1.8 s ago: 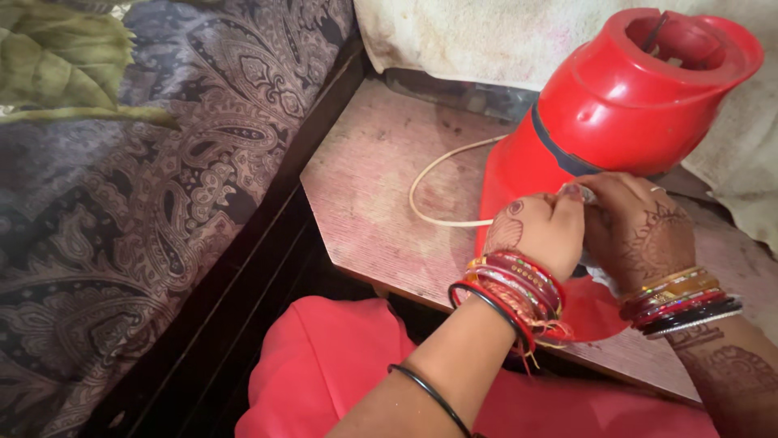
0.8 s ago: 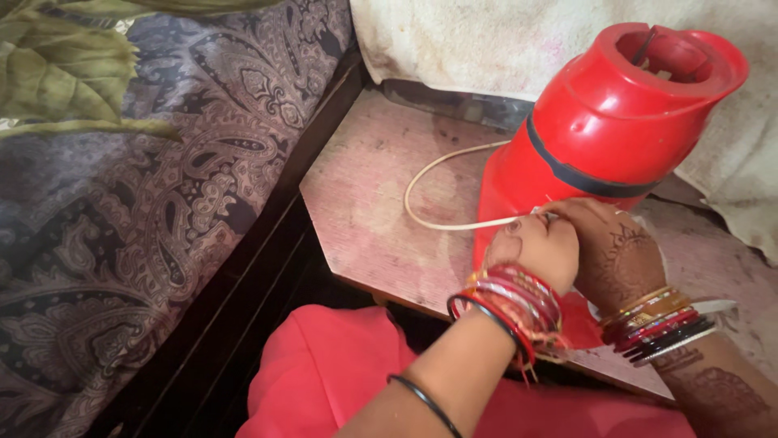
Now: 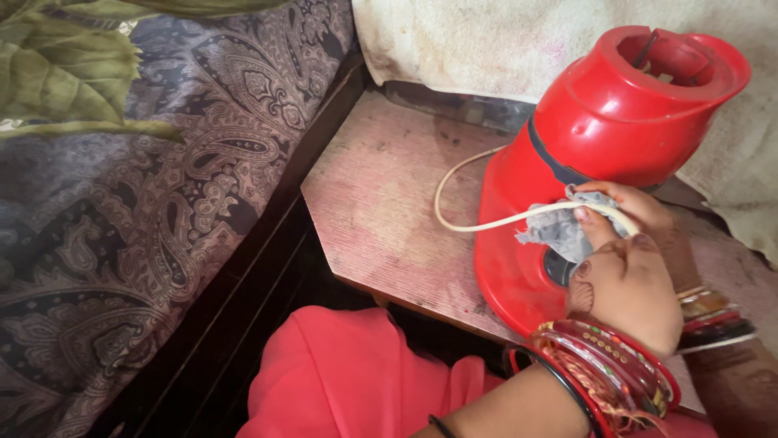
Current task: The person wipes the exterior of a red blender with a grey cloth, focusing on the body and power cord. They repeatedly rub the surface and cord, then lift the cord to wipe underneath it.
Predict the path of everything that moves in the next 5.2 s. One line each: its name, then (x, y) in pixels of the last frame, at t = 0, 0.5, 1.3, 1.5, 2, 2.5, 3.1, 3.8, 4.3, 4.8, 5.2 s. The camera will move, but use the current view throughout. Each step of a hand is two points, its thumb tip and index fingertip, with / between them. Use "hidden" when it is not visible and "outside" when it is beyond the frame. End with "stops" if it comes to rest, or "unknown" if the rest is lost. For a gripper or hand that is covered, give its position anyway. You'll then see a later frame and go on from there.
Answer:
grey cloth: (566, 226) (656, 249) (635, 245) (640, 251) (683, 333) (665, 276) (649, 300) (657, 311) (667, 317) (658, 341) (642, 331)
white power cord: (486, 226) (510, 195) (520, 190) (525, 181) (505, 223) (555, 152) (561, 149) (557, 148) (556, 167) (547, 215) (547, 197)
left hand: (644, 262)/(641, 259) (654, 270)/(638, 276) (650, 303)/(628, 302) (666, 315)/(647, 323) (605, 241)/(579, 238) (630, 235)/(616, 223) (622, 272)/(605, 240) (610, 276)/(559, 193) (629, 319)/(598, 242) (578, 233)/(577, 246) (613, 307)/(591, 289)
right hand: (581, 217)/(580, 194) (655, 206)/(635, 192) (624, 207)/(630, 171) (637, 207)/(624, 184) (671, 287)/(650, 268) (661, 250)/(644, 238) (633, 226)/(624, 238) (615, 201)/(603, 203) (619, 217)/(612, 221) (623, 223)/(609, 217) (585, 244)/(595, 226)

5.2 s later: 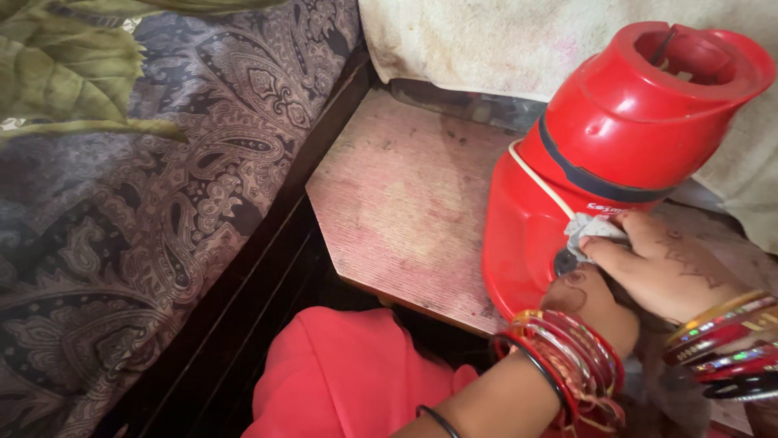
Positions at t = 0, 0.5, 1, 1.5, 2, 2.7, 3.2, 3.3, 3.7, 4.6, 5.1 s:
grey cloth: (650, 335) (555, 219) (521, 200) (551, 241) (661, 316) (660, 354) (644, 330) (648, 335) (640, 334) (652, 327) (657, 323)
white power cord: (553, 197) (526, 189) (509, 177) (522, 202) (572, 219) (550, 220) (561, 187) (560, 198) (519, 155) (519, 166) (467, 149)
left hand: (621, 310)/(597, 291) (614, 329)/(594, 309) (610, 329)/(591, 317) (604, 325)/(592, 319) (619, 305)/(608, 295) (567, 229)/(560, 246) (570, 196)/(577, 212) (530, 160)/(549, 167) (548, 170)/(566, 182) (465, 138)/(494, 173) (419, 115)/(449, 110)
right hand: (592, 245)/(601, 227) (547, 221)/(567, 202) (520, 202)/(536, 194) (543, 238)/(561, 228) (587, 219)/(599, 240) (571, 283)/(576, 271) (589, 254)/(585, 246) (583, 262)/(580, 263) (568, 247)/(546, 222) (576, 245)/(580, 250) (586, 240)/(583, 243)

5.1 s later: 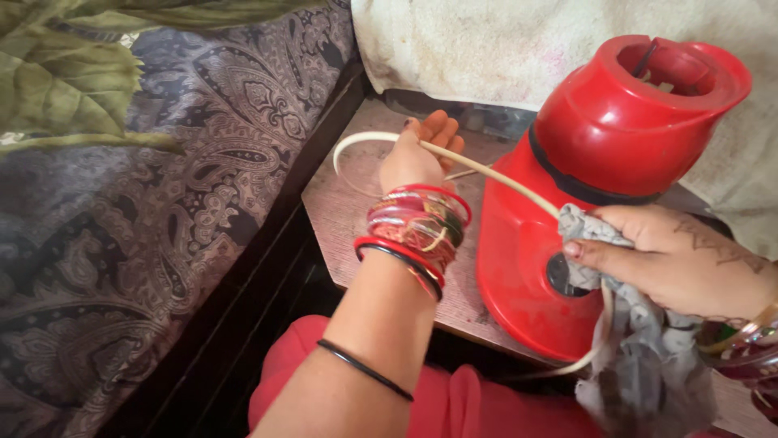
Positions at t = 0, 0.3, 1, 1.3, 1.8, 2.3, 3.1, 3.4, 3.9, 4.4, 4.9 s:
grey cloth: (638, 328) (627, 323) (628, 332) (652, 340) (641, 337) (639, 329) (622, 307) (594, 290) (581, 295) (579, 301) (581, 304)
white power cord: (456, 157) (398, 121) (323, 78) (254, 60) (196, 52) (193, 53) (169, 44) (188, 26) (213, 26) (240, 49) (240, 49)
left hand: (410, 123)/(439, 118) (535, 174)/(558, 188) (520, 156)/(536, 175) (446, 113)/(482, 129) (426, 96)/(453, 96) (440, 89)/(472, 98) (452, 160)/(467, 168) (415, 193)/(416, 194) (417, 209)/(404, 206) (459, 174)/(450, 171) (486, 232)/(466, 217)
right hand: (571, 247)/(568, 250) (568, 222)/(566, 225) (557, 238)/(557, 237) (573, 253)/(572, 255) (575, 254)/(566, 249) (561, 241)/(570, 247) (587, 197)/(605, 195) (612, 210)/(645, 181) (566, 269)/(581, 233) (571, 270)/(586, 234) (580, 263)/(600, 234)

